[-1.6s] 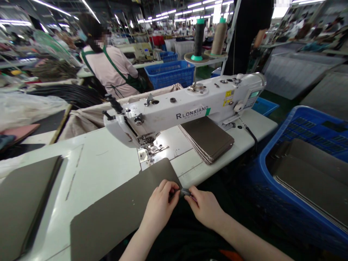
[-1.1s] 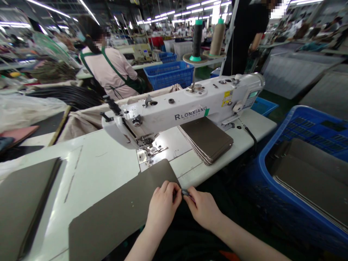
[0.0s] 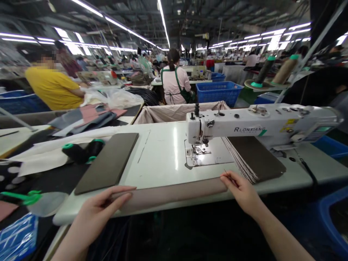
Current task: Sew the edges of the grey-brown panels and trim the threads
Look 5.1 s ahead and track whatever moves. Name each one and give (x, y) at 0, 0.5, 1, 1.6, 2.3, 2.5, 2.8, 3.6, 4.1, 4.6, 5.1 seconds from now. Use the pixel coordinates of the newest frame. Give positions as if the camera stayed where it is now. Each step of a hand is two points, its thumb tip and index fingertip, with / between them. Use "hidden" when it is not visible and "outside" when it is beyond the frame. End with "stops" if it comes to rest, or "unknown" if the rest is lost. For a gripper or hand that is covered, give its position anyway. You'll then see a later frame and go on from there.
grey-brown panel: (171, 194) (178, 208) (107, 150) (109, 159) stops
grey-brown panel: (258, 156) (258, 156) (258, 156) (256, 153) (205, 193) (180, 194) (179, 189) (186, 181) (186, 182) (185, 180) (184, 171)
thread snips: (231, 178) (227, 172) (210, 184) (255, 174) hidden hidden hidden (202, 165) stops
left hand: (132, 198)/(133, 191) (128, 183)/(135, 183) (104, 166)/(112, 158) (143, 188)/(146, 174) (202, 196)/(209, 180) (178, 187)/(180, 172) (180, 179)/(181, 164) (189, 169)/(192, 156) (189, 168)/(192, 156) (188, 167)/(192, 158) unknown
right hand: (223, 179)/(221, 182) (219, 174)/(218, 179) (204, 182)/(206, 192) (255, 173)/(253, 162) (191, 221)/(189, 223) (200, 169)/(193, 160) (201, 165)/(194, 156) stops

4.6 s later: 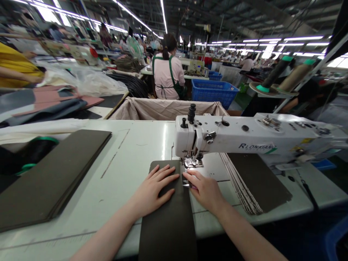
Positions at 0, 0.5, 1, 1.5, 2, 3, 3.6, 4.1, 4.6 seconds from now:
grey-brown panel: (167, 207) (167, 192) (167, 179) (166, 161) (164, 152) (164, 142) (164, 143) (164, 143) (164, 146)

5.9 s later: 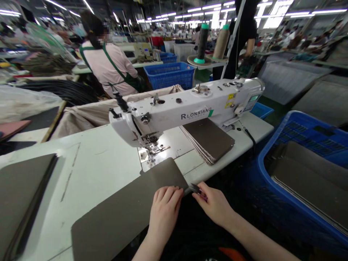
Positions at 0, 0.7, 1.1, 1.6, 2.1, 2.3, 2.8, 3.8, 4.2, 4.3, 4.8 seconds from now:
left hand: (181, 196)/(184, 191) (184, 199)/(185, 201) (183, 198)/(181, 208) (183, 197)/(180, 207) (183, 197)/(180, 207) (183, 197)/(180, 207) (183, 197)/(181, 206) (185, 189)/(186, 189) (185, 189)/(185, 190) (185, 189)/(185, 190) (184, 194)/(185, 195)

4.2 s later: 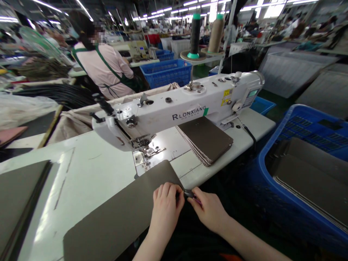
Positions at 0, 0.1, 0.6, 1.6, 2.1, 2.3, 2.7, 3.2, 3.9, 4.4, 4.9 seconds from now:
grey-brown panel: (121, 212) (121, 212) (121, 213) (115, 252) outside (95, 260) outside outside stops
grey-brown panel: (207, 137) (207, 137) (207, 137) (207, 137) (207, 137) (207, 137) (207, 137) (207, 137) (168, 193) (126, 227) (135, 207)
thread snips: (191, 195) (191, 195) (190, 191) (188, 182) (188, 179) (180, 179) (180, 185) (207, 169) outside (152, 202) (151, 171)
left hand: (180, 193)/(180, 194) (180, 193)/(180, 194) (179, 199)/(179, 200) outside outside outside outside outside (134, 216)/(141, 198) (124, 225)/(129, 205) (134, 193)/(136, 173)
right hand: (191, 200)/(195, 203) (191, 199)/(194, 203) (192, 196)/(195, 200) (175, 188)/(176, 190) (178, 187)/(182, 189) (173, 186)/(175, 189) (171, 190)/(174, 196) (201, 172)/(199, 159) outside/(152, 259) (148, 179)/(136, 171) (154, 171)/(143, 165)

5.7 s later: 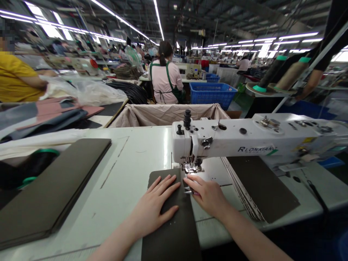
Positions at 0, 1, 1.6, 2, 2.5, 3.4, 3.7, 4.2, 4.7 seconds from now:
grey-brown panel: (170, 219) (170, 220) (169, 219) (166, 209) (167, 195) (165, 166) (163, 160) (163, 150) (162, 150)
left hand: (175, 206)/(181, 185) (175, 207)/(181, 184) (173, 204)/(180, 186) (173, 203)/(181, 186) (172, 201)/(180, 186) (172, 201)/(180, 186) (172, 200)/(180, 185) (172, 198)/(178, 181) (173, 198)/(179, 181)

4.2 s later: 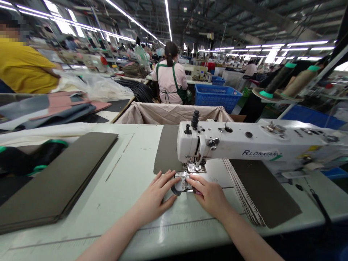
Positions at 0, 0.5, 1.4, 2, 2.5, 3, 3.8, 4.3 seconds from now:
grey-brown panel: (168, 148) (168, 148) (169, 148) (155, 197) (142, 239) (161, 236) (166, 232) (168, 232)
thread snips: (196, 191) (196, 191) (197, 192) (197, 191) (241, 218) (241, 257) (232, 256) (228, 247)
left hand: (174, 195)/(181, 179) (175, 195)/(181, 179) (175, 194)/(178, 174) (159, 182)/(157, 171) (147, 235)/(156, 218) (210, 254)/(213, 234) (220, 252)/(220, 254) (222, 253)/(222, 254)
right hand: (198, 192)/(187, 180) (198, 192)/(187, 180) (198, 192)/(188, 180) (198, 193)/(188, 182) (234, 218)/(230, 220) outside outside (233, 258)/outside

